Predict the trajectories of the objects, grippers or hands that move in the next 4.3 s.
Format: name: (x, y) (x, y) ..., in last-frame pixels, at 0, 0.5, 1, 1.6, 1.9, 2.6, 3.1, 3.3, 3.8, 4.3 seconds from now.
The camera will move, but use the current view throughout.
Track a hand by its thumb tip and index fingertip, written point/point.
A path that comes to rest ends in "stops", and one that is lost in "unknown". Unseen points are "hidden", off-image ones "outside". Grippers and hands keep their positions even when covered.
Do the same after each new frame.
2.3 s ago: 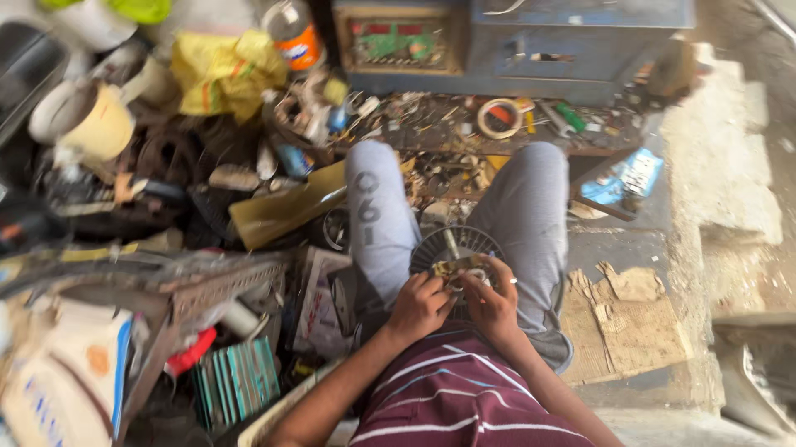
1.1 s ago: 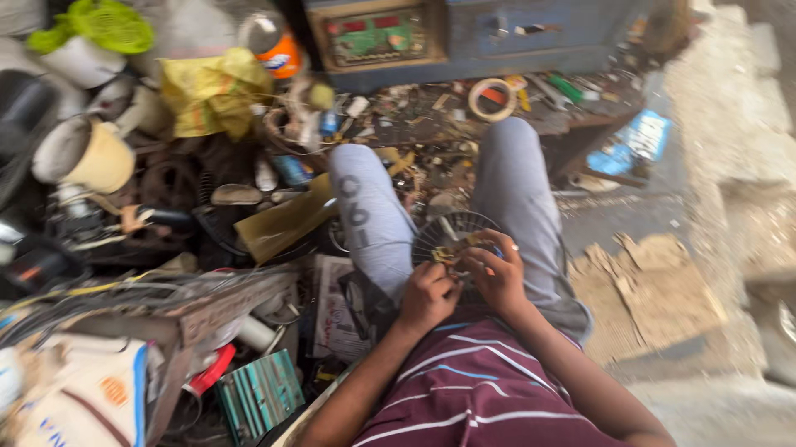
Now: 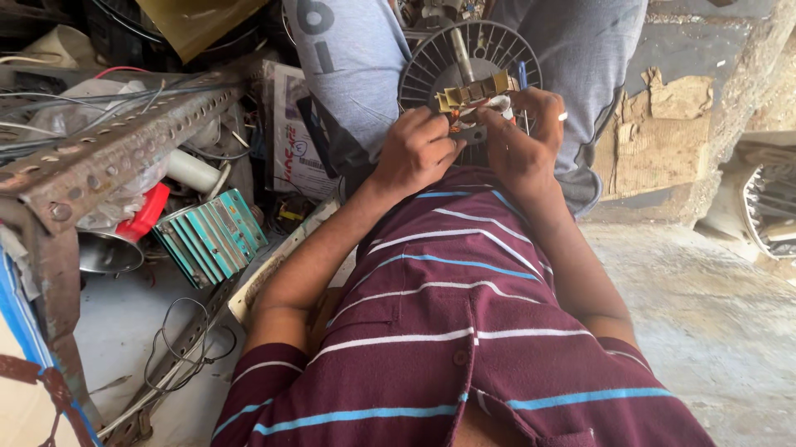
thin copper wire: (458, 118) hidden hidden hidden hidden hidden hidden (424, 78) hidden hidden
left hand: (463, 147)/(446, 151) (458, 69)/(434, 62) outside/(478, 6) (444, 101)/(427, 104) unknown
right hand: (494, 124)/(486, 107) (473, 148)/(471, 117) (475, 39)/(463, 17) (477, 146)/(475, 120) (487, 72)/(498, 60) (480, 143)/(473, 122) (475, 30)/(475, 20) (490, 63)/(481, 62) (472, 154)/(465, 122) (482, 56)/(468, 44)

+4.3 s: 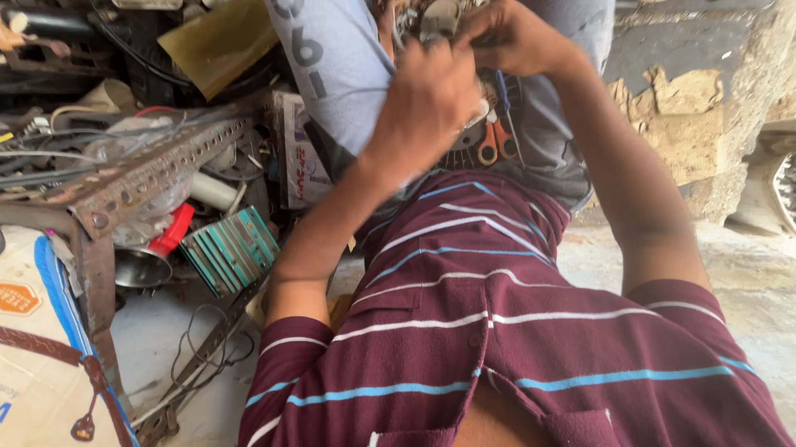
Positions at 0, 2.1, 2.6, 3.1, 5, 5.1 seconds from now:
left hand: (458, 104)/(453, 106) (473, 86)/(467, 85) (423, 115)/(415, 117) (473, 67)/(467, 52) unknown
right hand: (464, 66)/(450, 57) (470, 66)/(463, 58) (471, 150)/(460, 124) (474, 51)/(470, 44) (462, 55)/(457, 29) (469, 69)/(462, 56)

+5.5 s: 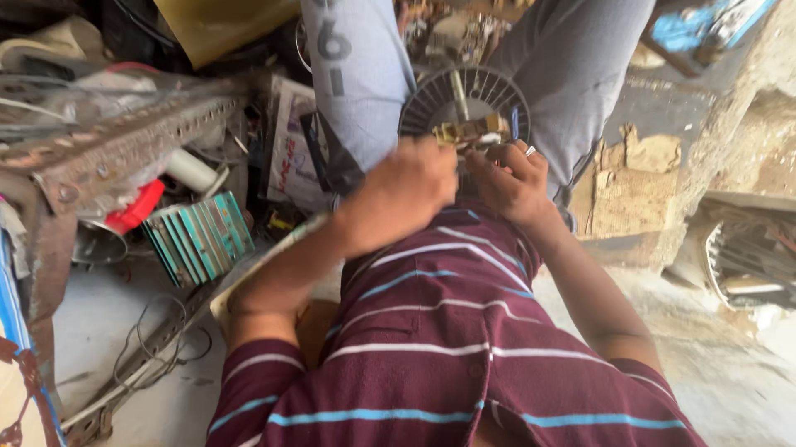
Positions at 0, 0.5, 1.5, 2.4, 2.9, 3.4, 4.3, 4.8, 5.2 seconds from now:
small fan motor stator with coils: (470, 134) (467, 138) (467, 138) (467, 138) (465, 133) (460, 114) (469, 109) (491, 119) (494, 115)
left hand: (443, 188)/(432, 188) (503, 28)/(503, 25) (497, 103)/(493, 99) unknown
right hand: (476, 161)/(472, 148) (487, 82)/(488, 45) (483, 86)/(477, 67) (481, 87)/(481, 64) (475, 165)/(476, 151) (468, 147)/(465, 135) (470, 143)/(473, 134) (476, 155)/(485, 140) (482, 160)/(496, 131)

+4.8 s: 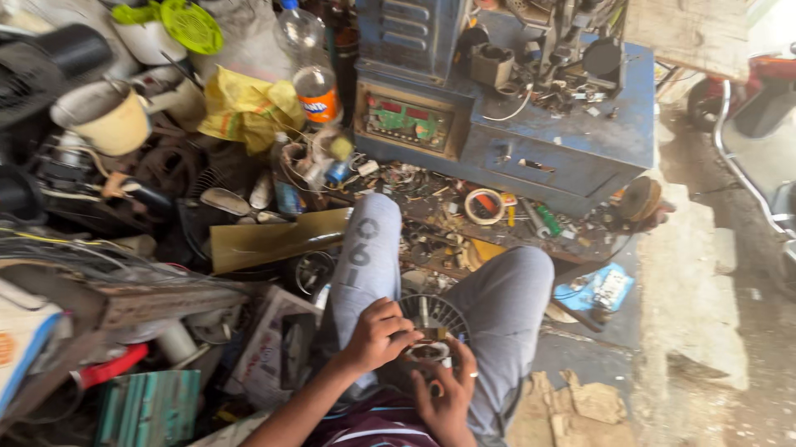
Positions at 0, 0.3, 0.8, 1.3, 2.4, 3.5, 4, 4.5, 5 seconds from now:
left hand: (421, 337)/(408, 330) (423, 321)/(411, 313) (420, 316)/(410, 304) (451, 281)/(446, 278) (434, 278)/(425, 273) (414, 303)/(405, 296) unknown
right hand: (417, 373)/(424, 360) (422, 378)/(432, 353) (417, 390)/(432, 363) (440, 304)/(442, 300) (448, 276)/(447, 273) (421, 375)/(429, 348) (438, 297)/(444, 293) (445, 305)/(446, 304) (406, 351)/(408, 346)

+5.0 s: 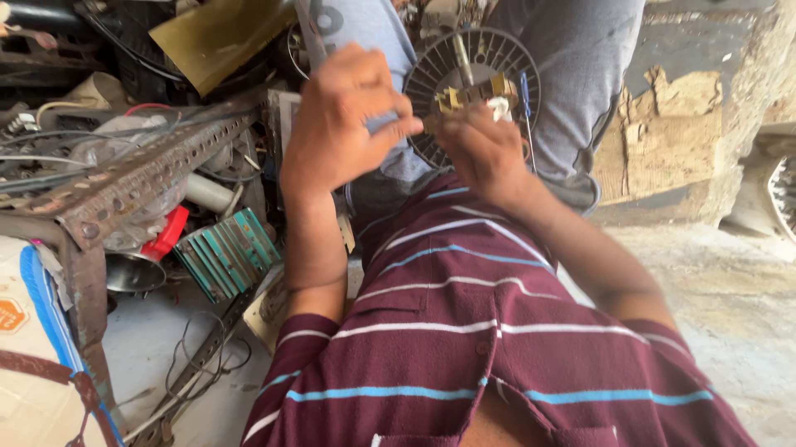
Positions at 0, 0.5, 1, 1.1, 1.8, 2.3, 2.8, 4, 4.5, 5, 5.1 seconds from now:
small fan motor stator with coils: (475, 99) (457, 105) (457, 105) (457, 105) (468, 93) (484, 68) (484, 68) (474, 98) (485, 90) stops
thin copper wire: (430, 118) (433, 91) (420, 82) (420, 90) (444, 134) (423, 96) (394, 45) hidden hidden (503, 85) (504, 84)
left hand: (421, 128)/(400, 112) (430, 110)/(409, 98) (414, 108)/(390, 102) (412, 106)/(388, 99) (448, 94)/(440, 84) (417, 94)/(403, 80) (388, 57)/(363, 44) (451, 138)/(444, 131) (484, 113)/(483, 96) (502, 94)/(483, 37) (504, 92)/(488, 34)
right hand: (439, 136)/(440, 132) (456, 81)/(452, 73) (444, 66)/(446, 71) (450, 74)/(452, 78) (459, 154)/(457, 151) (429, 110)/(420, 87) (468, 48)/(467, 38) (468, 130)/(474, 114) (504, 92)/(506, 91) (517, 68)/(511, 78) (521, 65)/(514, 73)

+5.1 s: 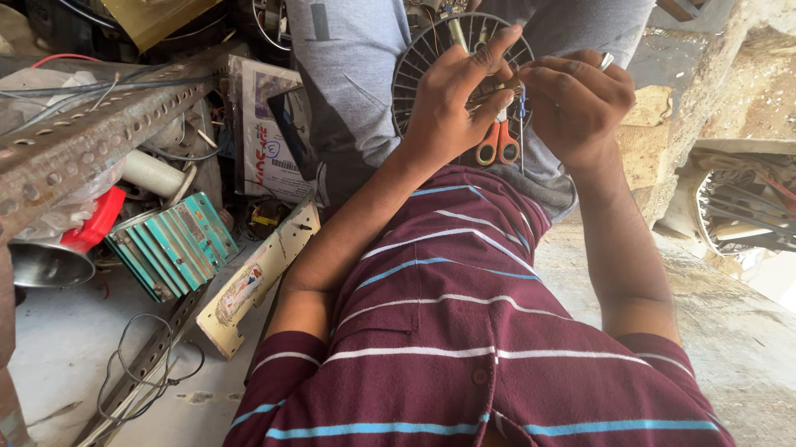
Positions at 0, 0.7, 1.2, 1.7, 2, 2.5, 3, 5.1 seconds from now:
small fan motor stator with coils: (495, 87) (491, 84) (487, 83) (488, 83) (487, 85) (485, 89) (479, 102) (471, 99)
thin copper wire: (516, 84) (516, 43) (506, 32) (512, 67) (520, 67) (508, 59) (485, 64) hidden
left hand: (514, 92)/(514, 26) (510, 94)/(499, 8) (510, 96)/(482, 2) (508, 97)/(485, 5) (502, 98)/(482, 8) (501, 101)/(481, 10) (500, 137)/(470, 46) (448, 6)/(425, 2)
right hand: (536, 66)/(530, 73) (538, 22)/(534, 29) (526, 11)/(516, 11) (543, 36)/(559, 31) (535, 21)/(551, 19) (520, 3)/(536, 6) (499, 16)/(512, 19) (500, 102)/(499, 68)

